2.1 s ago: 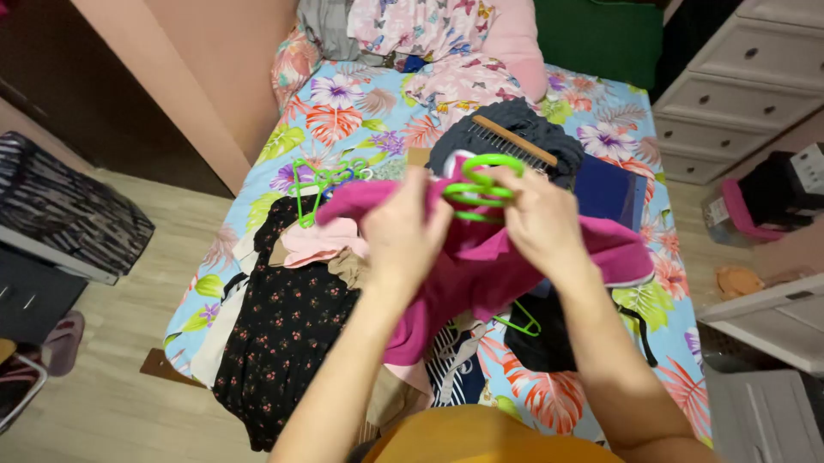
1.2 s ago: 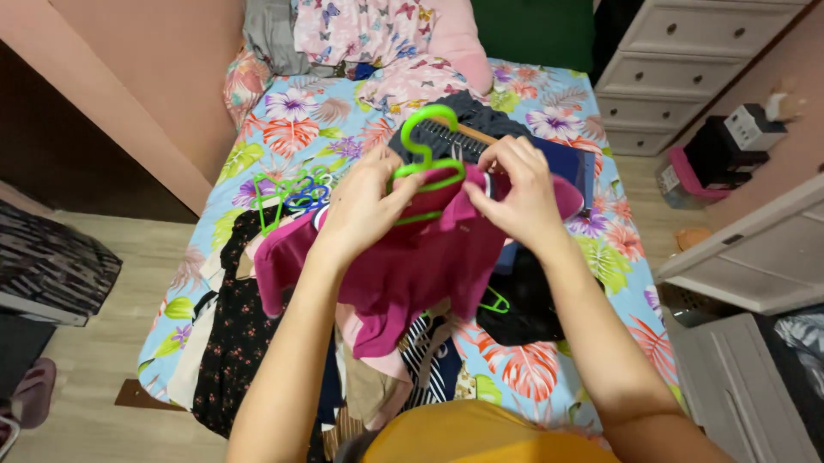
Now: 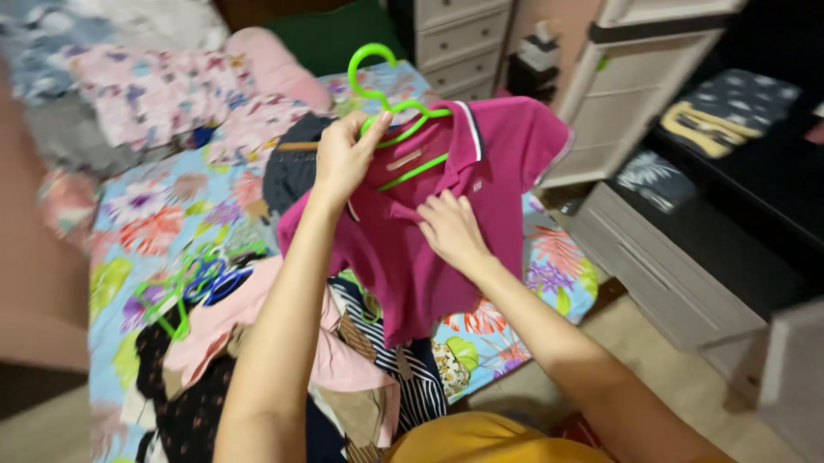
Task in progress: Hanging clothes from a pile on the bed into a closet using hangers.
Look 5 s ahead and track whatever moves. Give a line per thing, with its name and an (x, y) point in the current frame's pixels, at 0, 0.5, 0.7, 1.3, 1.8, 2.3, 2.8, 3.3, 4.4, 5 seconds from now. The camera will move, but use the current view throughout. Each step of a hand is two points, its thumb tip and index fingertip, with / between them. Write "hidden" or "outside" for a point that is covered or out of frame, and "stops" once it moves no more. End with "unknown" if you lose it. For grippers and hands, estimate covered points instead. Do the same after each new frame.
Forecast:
magenta polo shirt on green hanger: (418, 219) (485, 244) (518, 256) (703, 281) outside outside outside outside outside outside
left hand: (387, 117)/(377, 140) (500, 156)/(483, 161) (536, 181)/(517, 186) (725, 224)/(688, 224) (754, 204)/(749, 202) (795, 71)/(765, 78) outside outside outside outside
right hand: (418, 226)/(420, 212) (535, 210)/(562, 195) (558, 214)/(592, 213) (753, 244)/(790, 226) outside outside outside outside outside outside

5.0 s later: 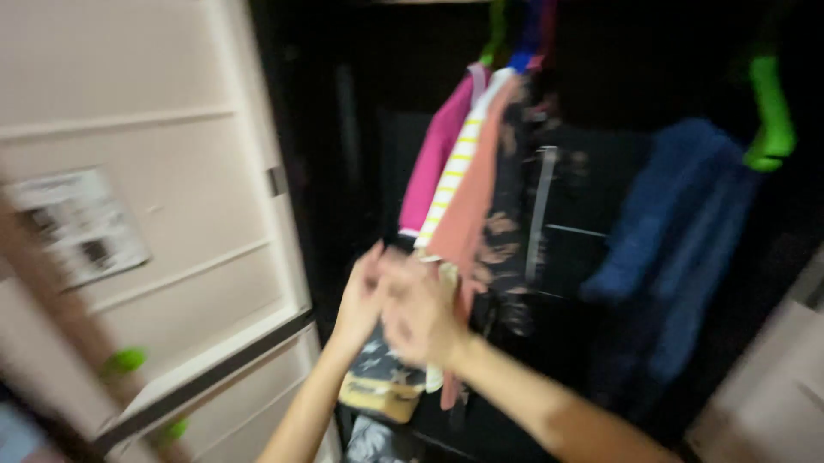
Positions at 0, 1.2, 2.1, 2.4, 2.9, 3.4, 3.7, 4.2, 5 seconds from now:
right hand: (394, 298)/(390, 259) outside unknown

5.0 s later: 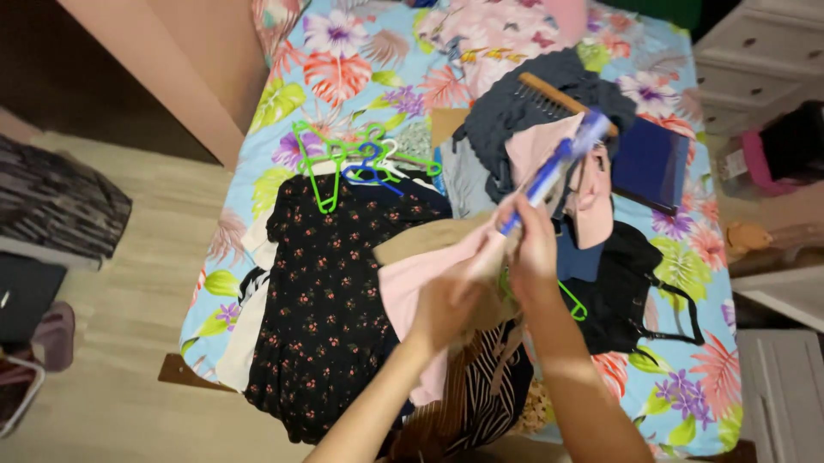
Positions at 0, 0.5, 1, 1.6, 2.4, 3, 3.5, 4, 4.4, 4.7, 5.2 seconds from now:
tan top on white hanger: (451, 264) (447, 266) (424, 281) (428, 295) (389, 261) (333, 238) (344, 241) (430, 260) (531, 277) (548, 286) (589, 269)
light pink printed T-shirt on blue hanger: (457, 264) (587, 131) (383, 230) stops
left hand: (481, 289)/(481, 262) (334, 235)/(350, 224) (351, 222)/(335, 193) (413, 236)/(400, 198) (300, 198)/(297, 200) (68, 213)/(89, 229) (185, 213)/(191, 216) (427, 257)/(424, 231) (511, 169)/(519, 136) (549, 178)/(549, 171) (653, 295)/(664, 260)
right hand: (525, 199)/(514, 207) (588, 163)/(615, 137) (483, 196)/(490, 187) (498, 198)/(506, 183) (446, 236)/(481, 178) (555, 204)/(544, 197) (469, 203)/(476, 188) (428, 223)/(419, 203) (597, 218)/(598, 247) (624, 233)/(619, 261) (735, 281)/(717, 273)

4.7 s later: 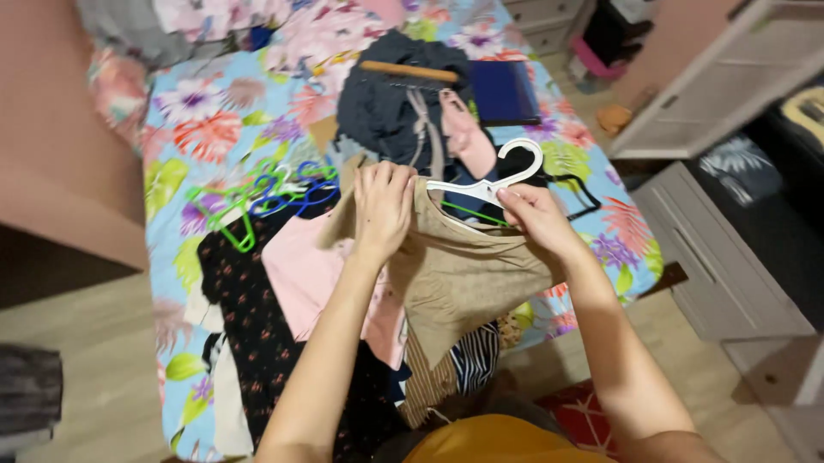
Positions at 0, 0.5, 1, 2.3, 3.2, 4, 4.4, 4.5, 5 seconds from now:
tan top on white hanger: (463, 264) (497, 234) (634, 265) outside outside outside outside outside outside
left hand: (413, 180)/(413, 174) (545, 231)/(542, 199) (677, 324)/(690, 273) outside outside outside outside outside outside
right hand: (501, 193)/(511, 216) (608, 189)/(595, 189) (755, 238)/(740, 230) outside outside outside outside outside outside

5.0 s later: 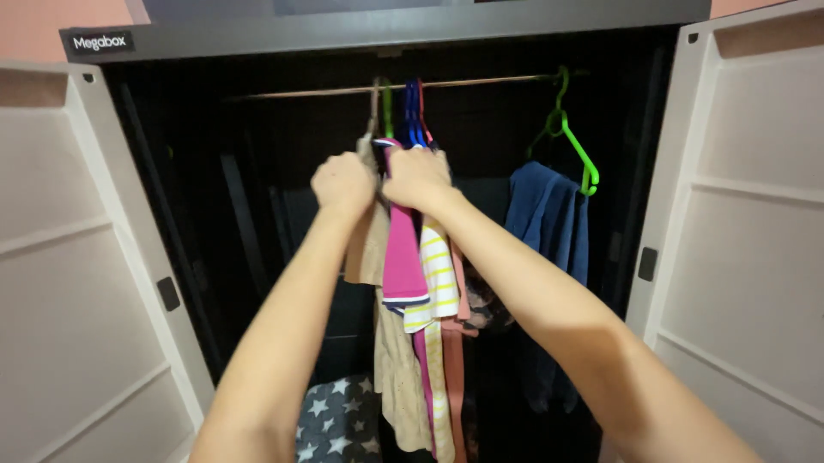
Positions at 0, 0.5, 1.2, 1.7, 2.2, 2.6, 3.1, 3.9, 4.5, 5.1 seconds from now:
magenta polo shirt on green hanger: (404, 257) (318, 246) (303, 264) (272, 247) (272, 247) (272, 247) (272, 247) (272, 247) (272, 247) hidden
tan top on white hanger: (384, 277) (282, 264) (194, 221) (194, 221) (194, 221) (194, 221) (194, 221) (194, 221) (194, 221) hidden
yellow-striped white shirt on blue hanger: (438, 277) (368, 278) (381, 276) (383, 268) (381, 271) (321, 261) (228, 229) (228, 229) (228, 229) hidden
salmon shirt on blue hanger: (457, 309) (457, 309) (457, 309) (457, 309) (426, 270) (391, 264) (294, 270) (255, 307) (255, 307) hidden
black patterned shirt on red hanger: (483, 302) (483, 302) (483, 302) (483, 302) (461, 280) (426, 266) (333, 279) (314, 265) (314, 265) hidden
left hand: (360, 153)/(351, 170) (244, 143)/(230, 147) (272, 164)/(274, 158) (326, 149)/(323, 148) (400, 161)/(386, 136) (279, 156)/(280, 156) (279, 148)/(279, 160) (223, 296)/(203, 264) outside unknown
right hand: (394, 182)/(398, 167) (304, 167)/(310, 150) (370, 164)/(365, 139) (351, 159)/(359, 126) (407, 164)/(427, 127) (375, 149)/(383, 137) (285, 152)/(298, 134) (240, 285)/(257, 233) outside unknown

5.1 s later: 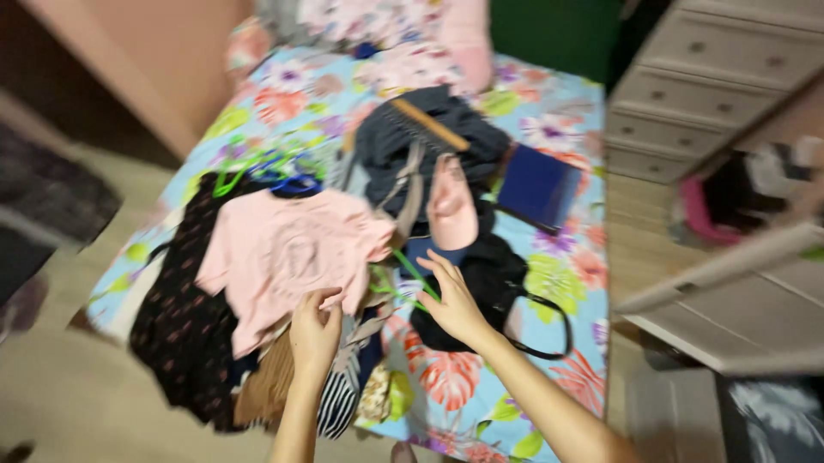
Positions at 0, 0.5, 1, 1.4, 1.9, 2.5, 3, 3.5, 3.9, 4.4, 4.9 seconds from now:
light pink printed T-shirt on blue hanger: (296, 257) (296, 257) (296, 257) (310, 262) (246, 245) (280, 212) (239, 223) (260, 216) (240, 215) (244, 242) (260, 279)
left hand: (338, 301)/(337, 293) (252, 316)/(249, 307) (211, 262)/(211, 250) (197, 249)/(200, 239) (199, 234)/(186, 213) (276, 260)/(287, 250) (256, 166)/(258, 162) (247, 120)/(244, 116) (255, 129)/(253, 129) (258, 148)/(257, 148) (275, 219)/(276, 213)
right hand: (418, 295)/(421, 258) (359, 284)/(352, 256) (316, 237)/(315, 217) (309, 202)/(311, 205) (313, 220)/(317, 220) (346, 198)/(348, 187) (300, 212)/(303, 188) (345, 219)/(351, 212) (381, 150)/(393, 151) (360, 176)/(379, 184) (362, 235)/(373, 235)

